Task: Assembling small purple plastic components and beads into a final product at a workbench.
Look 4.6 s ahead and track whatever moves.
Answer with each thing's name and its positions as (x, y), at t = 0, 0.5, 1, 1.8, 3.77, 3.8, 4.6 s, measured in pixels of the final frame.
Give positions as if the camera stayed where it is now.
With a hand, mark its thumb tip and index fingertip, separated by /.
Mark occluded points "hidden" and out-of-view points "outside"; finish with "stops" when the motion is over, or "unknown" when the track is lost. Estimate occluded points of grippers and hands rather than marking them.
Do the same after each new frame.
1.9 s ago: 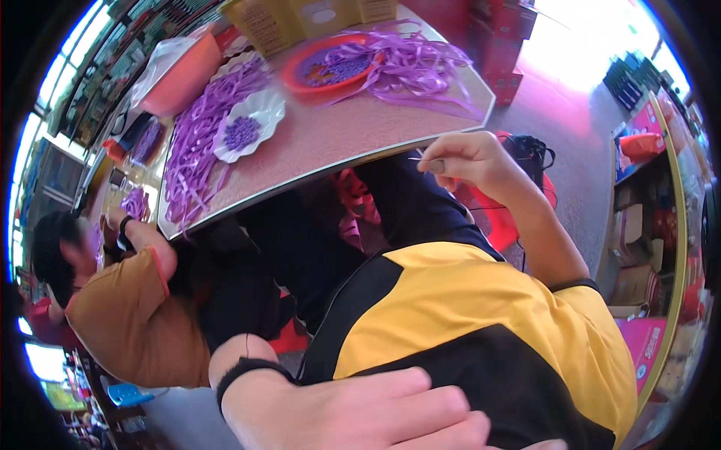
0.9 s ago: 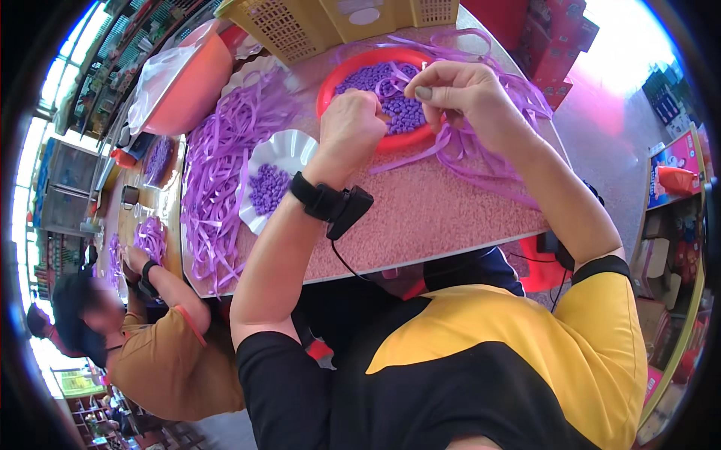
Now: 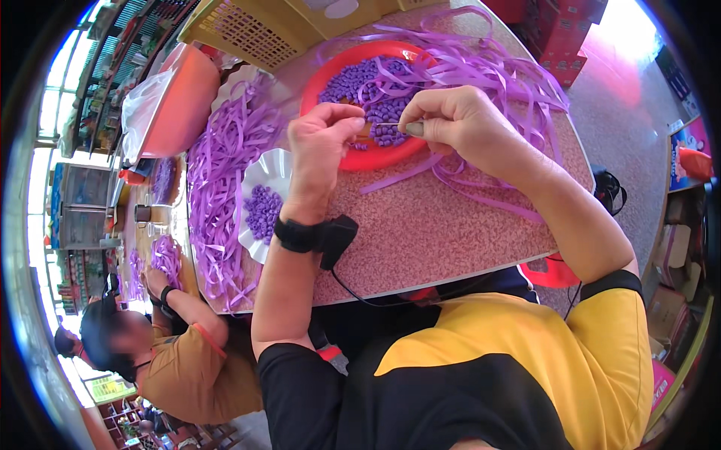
thin metal needle: (386, 124) (394, 137) (393, 144) (402, 135) (370, 185) (365, 194) (359, 187)
small purple bead: (367, 124) (386, 140) (386, 145) (392, 138) hidden hidden hidden
left hand: (356, 120)/(360, 115) (377, 139)/(374, 110) (381, 145)/(374, 118) (385, 144)/(379, 131) (287, 205)/(286, 198) (287, 204)/(287, 198) (295, 198)/(294, 191)
right hand: (421, 130)/(408, 131) (422, 130)/(409, 121) (420, 141)/(407, 135) (417, 135)/(405, 131) (396, 185)/(384, 183) (393, 192)/(381, 190) (378, 189)/(373, 188)

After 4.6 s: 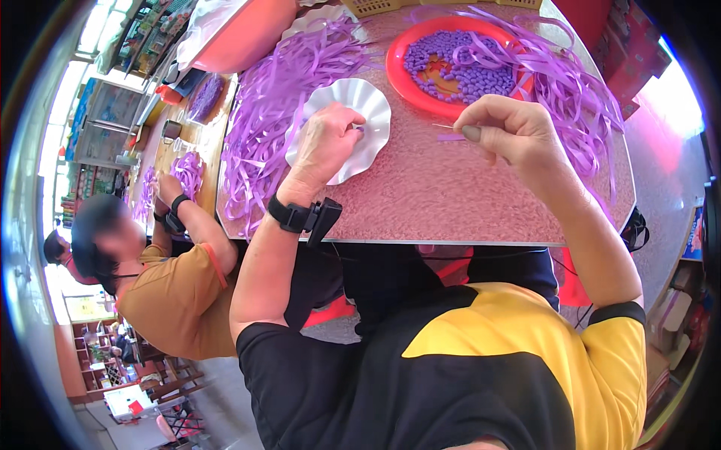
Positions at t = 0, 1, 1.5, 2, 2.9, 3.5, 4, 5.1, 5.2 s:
thin metal needle: (446, 126) (457, 96) (465, 61) (482, 65) (476, 87) (472, 101) (468, 106) (468, 117) (469, 114)
purple satin ribbon: (452, 137) (452, 137) (452, 137) (501, 128) (482, 125) (479, 131) (472, 139) (468, 143) (466, 143)
left hand: (357, 133)/(358, 126) (416, 91)/(431, 79) (467, 116)/(467, 110) (487, 136)/(487, 133) (444, 117)/(458, 130) (442, 104)/(449, 98) (447, 113)/(453, 108) (450, 120)/(455, 119) (446, 120)/(450, 120)
right hand: (466, 132)/(459, 131) (479, 108)/(462, 93) (497, 81)/(479, 63) (507, 78)/(491, 72) (473, 118)/(466, 117) (498, 104)/(491, 95) (492, 108)/(481, 99) (498, 119)/(484, 104) (500, 113)/(487, 100)

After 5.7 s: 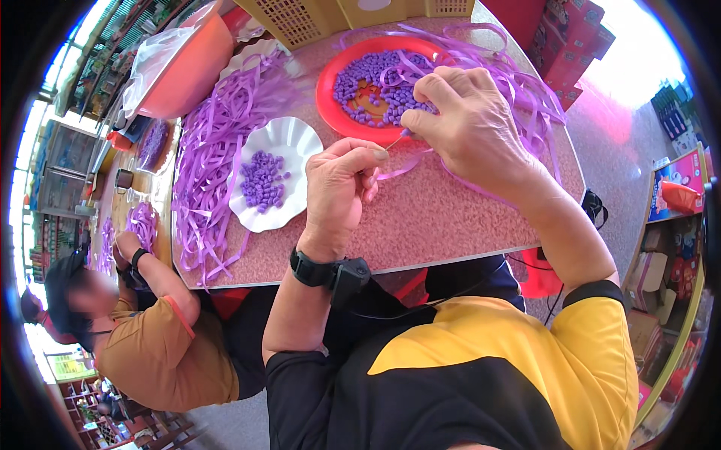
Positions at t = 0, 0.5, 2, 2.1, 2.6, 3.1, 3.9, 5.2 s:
thin metal needle: (395, 142) hidden hidden hidden hidden hidden hidden (429, 84)
purple satin ribbon: (401, 170) (400, 171) (434, 88) (427, 95) (373, 120) (285, 75) hidden hidden
small purple bead: (407, 132) (400, 147) hidden hidden hidden hidden hidden hidden
small purple bead: (402, 135) (394, 150) hidden hidden hidden hidden hidden hidden
left hand: (375, 151)/(380, 152) (381, 151)/(385, 151) (375, 132)/(372, 137) (364, 130)/(364, 135) (266, 79)/(286, 89) (130, 95)/(128, 102) (154, 135)/(150, 137) (374, 104)/(373, 100)
right hand: (425, 127)/(418, 112) (420, 141)/(418, 137) (534, 41)/(536, 33) (515, 52)/(512, 48) (450, 119)/(445, 121) (468, 61)/(462, 68) (441, 129)/(430, 116) (462, 92)/(446, 86)

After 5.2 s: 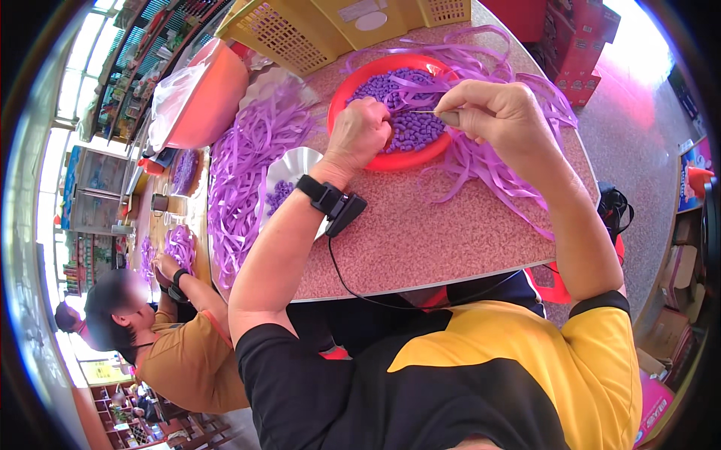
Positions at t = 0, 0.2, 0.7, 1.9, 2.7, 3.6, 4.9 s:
thin metal needle: (425, 111) (424, 111) (413, 139) (401, 155) hidden (404, 163) (403, 106)
small purple bead: hidden hidden hidden hidden (313, 190) (326, 170) hidden
left hand: (385, 127)/(384, 123) (383, 123)/(385, 119) (382, 145)/(387, 135) (322, 187)/(317, 179) (311, 195)/(308, 191) (322, 175)/(324, 172) (434, 193)/(431, 185)
right hand: (459, 115)/(442, 111) (462, 113)/(445, 111) (445, 136)/(430, 127) (425, 152)/(417, 149) (436, 159)/(424, 162) (431, 158)/(420, 158) (429, 115)/(421, 104)

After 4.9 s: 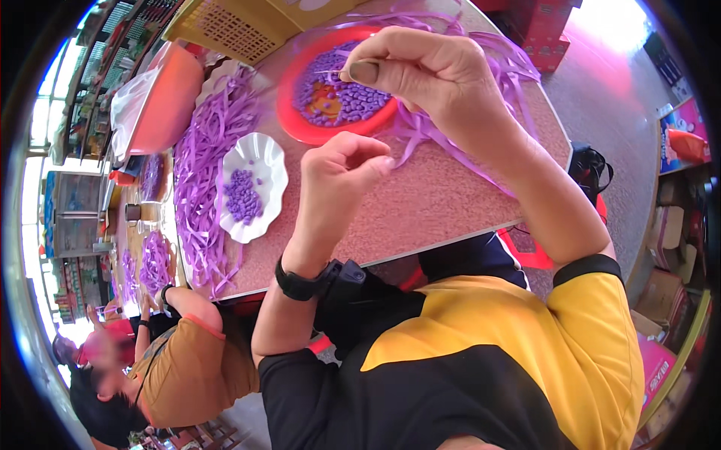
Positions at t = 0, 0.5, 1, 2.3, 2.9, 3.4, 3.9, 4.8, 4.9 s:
thin metal needle: (330, 72) (342, 99) (353, 73) (337, 144) (340, 155) (343, 163) (344, 169) hidden hidden
purple satin ribbon: (408, 151) (362, 140) (363, 135) (369, 197) (389, 211) (379, 218) (373, 222) (322, 110) (320, 104)
left hand: (385, 161)/(381, 154) (344, 171)/(349, 169) (328, 184)/(346, 193) (295, 169)/(303, 160) (326, 173)/(331, 166) (329, 177)/(333, 175) (327, 178)/(330, 177) (272, 195)/(274, 196) (268, 196)/(270, 196)
right hand: (358, 76)/(351, 67) (357, 100)/(355, 105) (370, 77)/(370, 84) (372, 128)/(359, 129) (373, 139)/(355, 138) (373, 144)/(361, 141) (379, 154)/(362, 147) (418, 39)/(407, 33) (425, 29)/(414, 21)

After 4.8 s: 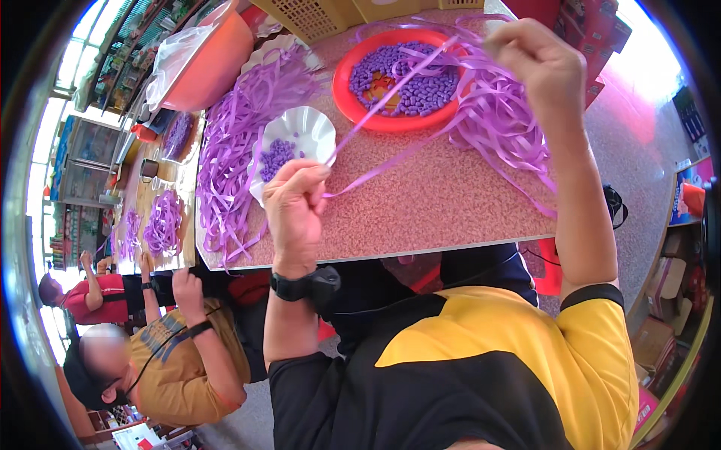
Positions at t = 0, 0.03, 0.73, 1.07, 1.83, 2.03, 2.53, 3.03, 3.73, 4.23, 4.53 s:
thin metal needle: hidden hidden (517, 7) (493, 26) (468, 56) (460, 64) (442, 87) (441, 86) (389, 146) (394, 156) (397, 159)
purple satin ribbon: (389, 96) (388, 90) (200, 134) hidden hidden hidden hidden hidden hidden hidden hidden
small purple bead: hidden hidden hidden hidden hidden hidden hidden (315, 132) (357, 153) (377, 160) (382, 162)
left hand: (319, 167)/(321, 169) (315, 167)/(316, 168) (126, 80)/(129, 81) (182, 118)/(179, 114) (274, 177)/(270, 167) (276, 163)/(273, 156) (303, 135)/(306, 124) (310, 136)/(310, 129) (357, 159)/(351, 146) (381, 168)/(373, 155) (386, 170)/(377, 156)
right hand: (490, 53)/(482, 46) (497, 46)/(490, 37) (522, 26)/(504, 23) (501, 35)/(483, 35) (460, 78)/(453, 81) (460, 82)/(453, 85) (455, 89)/(451, 90) (457, 94)/(452, 91) (425, 143)/(406, 140) (417, 152)/(403, 148) (418, 158)/(406, 154)

